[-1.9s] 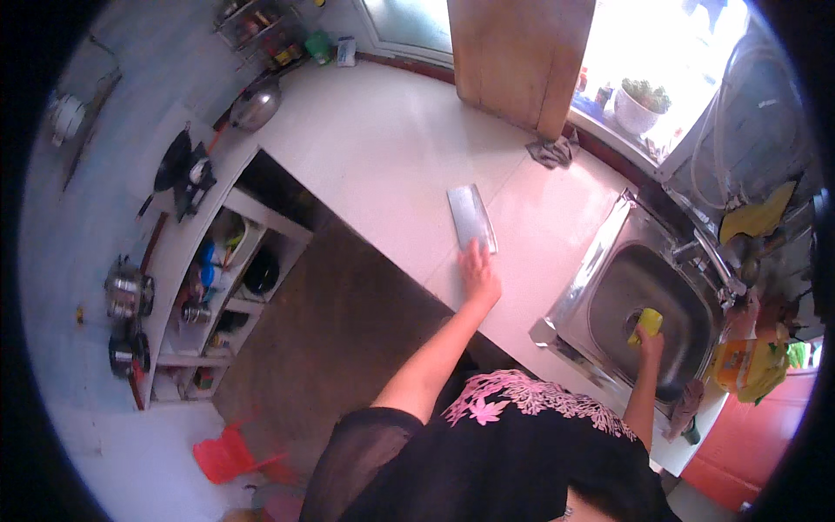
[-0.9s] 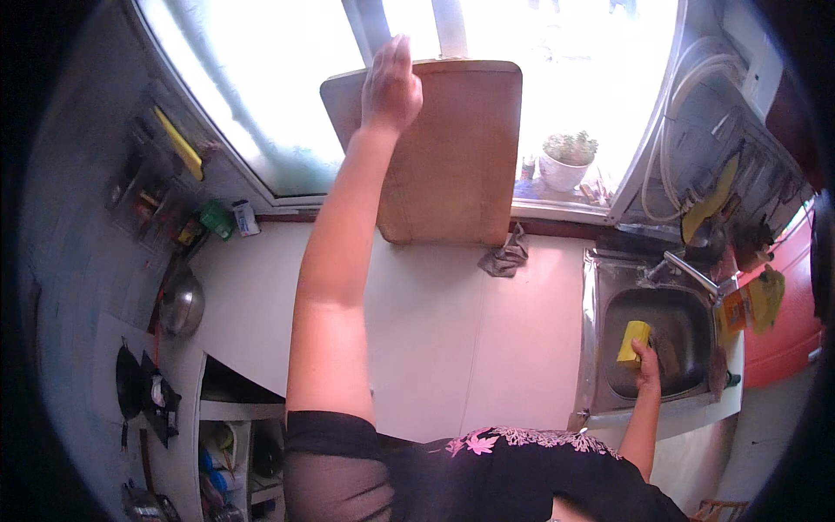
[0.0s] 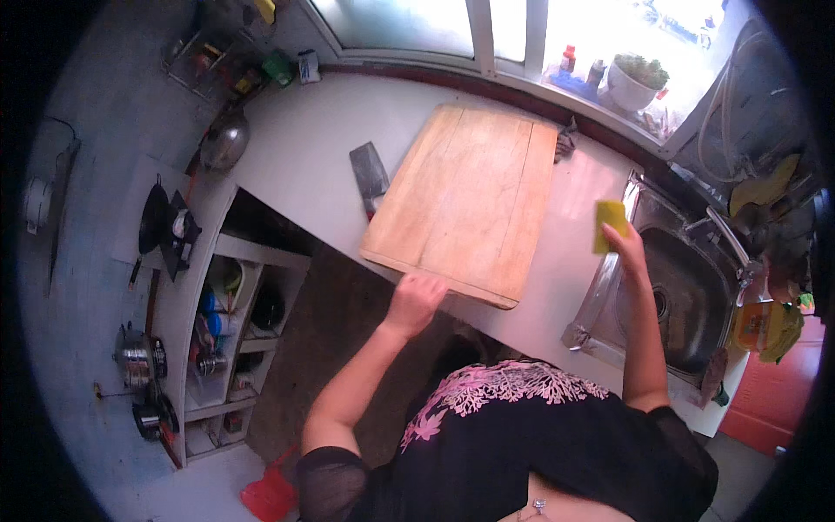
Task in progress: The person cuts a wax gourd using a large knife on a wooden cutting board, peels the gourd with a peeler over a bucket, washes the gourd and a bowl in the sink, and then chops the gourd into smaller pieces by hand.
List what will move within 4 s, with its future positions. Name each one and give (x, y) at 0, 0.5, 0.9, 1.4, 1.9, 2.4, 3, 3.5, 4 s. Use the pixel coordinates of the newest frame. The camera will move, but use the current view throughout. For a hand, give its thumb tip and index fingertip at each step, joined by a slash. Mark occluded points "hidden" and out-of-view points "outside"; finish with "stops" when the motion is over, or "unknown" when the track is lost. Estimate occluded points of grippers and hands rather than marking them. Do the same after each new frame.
steel cleaver with dark red handle: (369, 176) (369, 176) (372, 178) (381, 177) (395, 212) (569, 253) (539, 242) (537, 221) (467, 143)
peeled yellow-green gourd piece: (609, 226) (473, 197) (465, 208) (463, 218) (463, 218) (463, 218) (403, 152) (386, 184) (444, 160)
left hand: (437, 296)/(440, 291) (421, 258)/(417, 251) (403, 224)/(370, 205) (387, 221)/(366, 210) (399, 223)/(411, 217) (464, 242)/(445, 205) (394, 146)/(390, 141) (380, 179)/(371, 171) (461, 170)/(440, 142)
right hand: (606, 225)/(606, 219) (481, 209)/(494, 197) (474, 232)/(507, 214) (510, 250)/(521, 227) (481, 226)/(469, 218) (577, 295)/(571, 294) (543, 288)/(537, 299) (541, 269)/(540, 280) (493, 193)/(497, 197)

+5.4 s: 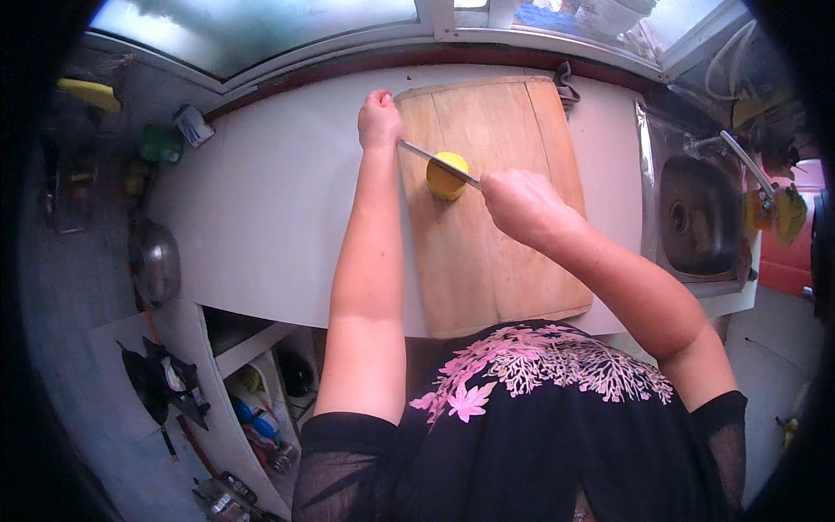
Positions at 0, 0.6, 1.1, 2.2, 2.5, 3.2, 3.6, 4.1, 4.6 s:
steel cleaver with dark red handle: (441, 163) (441, 169) (439, 161) (500, 186) (518, 208) (488, 237) (480, 242) (483, 226) (486, 239)
peeled yellow-green gourd piece: (446, 177) (446, 177) (446, 177) (489, 236) stops
left hand: (387, 95)/(386, 95) (393, 115)/(390, 114) (431, 173)/(405, 158) (487, 249)/(491, 211) (461, 216)/(449, 198) (431, 180)/(440, 177) (421, 189)/(431, 184) (423, 167)/(429, 161) (427, 186)/(432, 179)
right hand: (505, 201)/(502, 203) (487, 202)/(486, 204) (484, 200)/(482, 199) (541, 225)/(538, 221) (564, 246)/(558, 237) (551, 253)/(545, 252) (537, 258)/(537, 262) (534, 242)/(536, 244) (542, 258)/(545, 261)

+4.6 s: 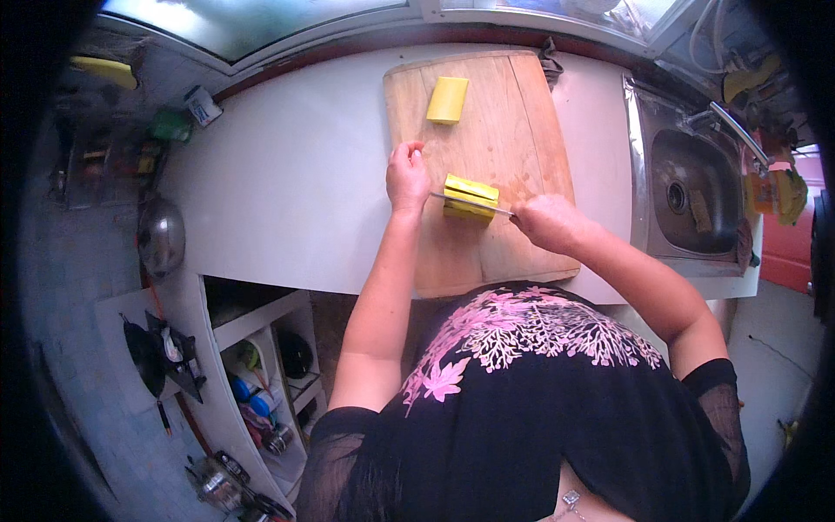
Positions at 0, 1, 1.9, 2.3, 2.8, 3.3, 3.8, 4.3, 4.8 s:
steel cleaver with dark red handle: (470, 204) (462, 208) (459, 204) (459, 204) (490, 185) (511, 162) (498, 162) (497, 175) (471, 157)
peeled yellow-green gourd piece: (471, 198) (471, 198) (473, 196) (472, 195) (471, 205) (476, 178) (476, 180) (482, 181) (483, 177)
left hand: (413, 155)/(419, 149) (409, 185)/(411, 185) (475, 206)/(476, 201) (478, 206)/(477, 199) (458, 212)/(462, 177) (478, 196)/(461, 165) (479, 198)/(460, 169) (480, 195)/(477, 170) (478, 196)/(473, 171)
right hand: (524, 221)/(528, 224) (516, 224)/(518, 224) (510, 222)/(512, 219) (510, 223)/(508, 216) (522, 230)/(523, 227) (540, 201)/(546, 204) (534, 201)/(537, 203) (541, 214)/(548, 217) (507, 191)/(517, 197)

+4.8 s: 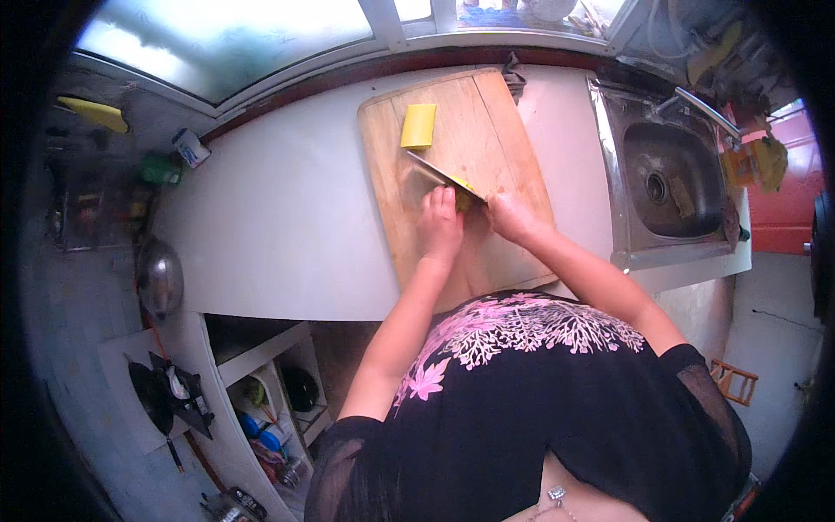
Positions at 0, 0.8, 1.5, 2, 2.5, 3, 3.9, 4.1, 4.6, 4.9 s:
steel cleaver with dark red handle: (447, 179) (442, 187) (438, 178) (446, 194) (435, 191) (427, 184) (446, 168) (434, 174) (433, 178) (433, 181)
peeled yellow-green gourd piece: (461, 197) (456, 205) (449, 210) (452, 213) (457, 220) (452, 220) (442, 222) stops
left hand: (458, 216)/(451, 192) (456, 222)/(446, 198) (449, 224)/(439, 199) (447, 225)/(442, 204) (455, 233)/(445, 209) (446, 212)/(445, 207) (416, 319)/(411, 318) (445, 304)/(444, 302) (482, 245)/(479, 248) (489, 236)/(487, 239)
right hand: (486, 207)/(496, 212) (483, 212)/(492, 218) (477, 205)/(481, 208) (485, 220)/(497, 223) (480, 221)/(482, 222) (462, 210)/(461, 202) (477, 185)/(493, 190) (472, 187)/(491, 190) (469, 191)/(491, 191) (470, 194)/(493, 197)

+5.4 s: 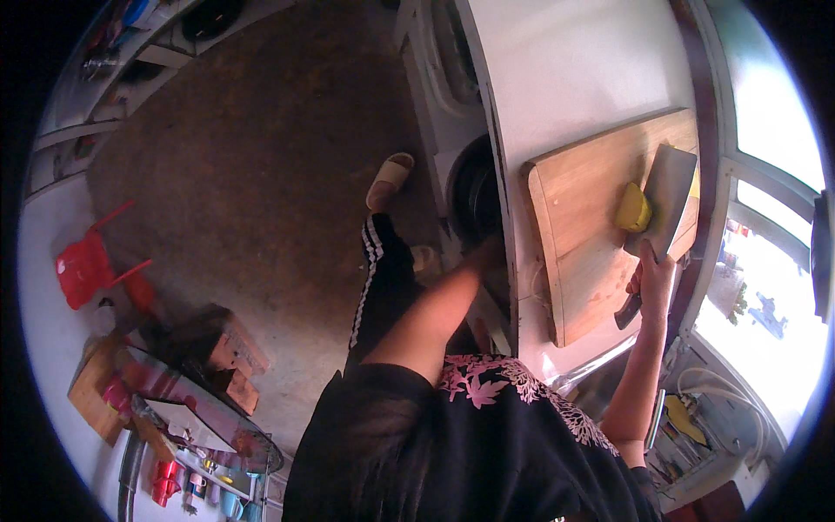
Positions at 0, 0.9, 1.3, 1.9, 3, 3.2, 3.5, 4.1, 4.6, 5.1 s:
steel cleaver with dark red handle: (664, 205) (650, 194) (631, 184) (628, 185) (630, 195) (629, 201) (618, 211) (622, 205) (638, 215) (655, 208)
stainless steel bowl: (480, 202) (386, 212) (519, 37) (644, 68) stops
cleaver with yellow handle: hidden (371, 234) (523, 66) (692, 112) (445, 37) hidden hidden hidden hidden outside
left hand: (513, 244)/(508, 230) (327, 238)/(334, 235) (400, 58)/(409, 62) (618, 107)/(604, 143) (407, 88)/(401, 63) (420, 74)/(423, 59) (437, 72)/(434, 64) (424, 53)/(422, 56) (460, 42)/(466, 42) (412, 18)/(411, 11)
right hand: (644, 242)/(642, 264) (633, 231)/(625, 246) (614, 224)/(607, 237) (610, 232)/(605, 241) (614, 242)/(611, 245) (615, 247)/(613, 252) (604, 257)/(607, 259) (607, 253)/(608, 260) (622, 251)/(621, 254) (631, 241)/(620, 254)

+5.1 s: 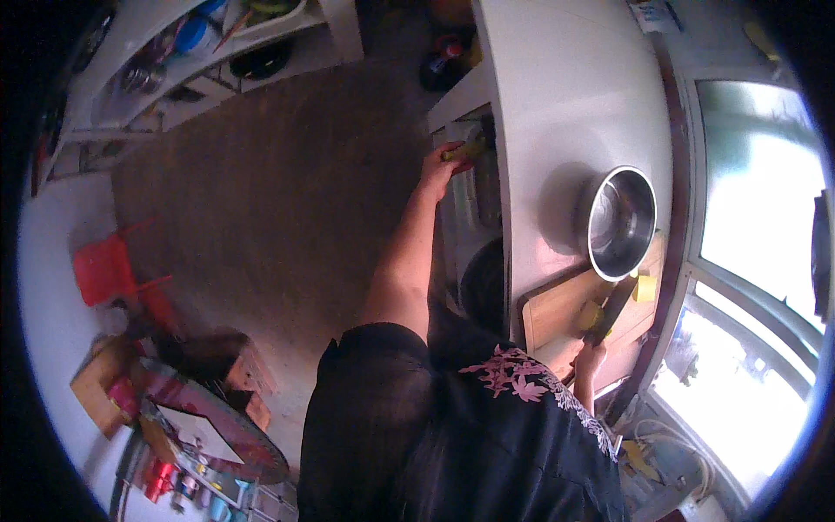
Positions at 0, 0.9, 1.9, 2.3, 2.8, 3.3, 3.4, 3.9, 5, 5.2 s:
steel cleaver with dark red handle: (614, 308) (635, 327) (634, 331) (635, 333) (617, 317) (612, 301) (610, 306) (606, 329) (595, 288) (590, 295)
cleaver with yellow handle: (478, 145) (421, 190) (488, 165) (495, 174) (495, 174) (495, 174) hidden hidden hidden hidden
dark green gourd: hidden (497, 201) (497, 201) (497, 213) (496, 228) (370, 226) (347, 202) outside hidden hidden
left hand: (463, 155)/(461, 144) (388, 241)/(385, 225) (480, 175)/(479, 161) (546, 215)/(549, 197) (516, 240)/(511, 215) (353, 231)/(362, 226) (330, 204)/(338, 198) (285, 12)/(272, 16) (536, 245)/(537, 237) (572, 231)/(560, 235)
right hand: (593, 331)/(585, 338) (609, 346)/(603, 361) (609, 357)/(605, 373) (609, 356)/(603, 370) (594, 345)/(589, 347) (594, 325)/(587, 332) (592, 329)/(587, 333) (591, 340)/(584, 347) (577, 325)/(577, 324) (571, 332)/(574, 332)

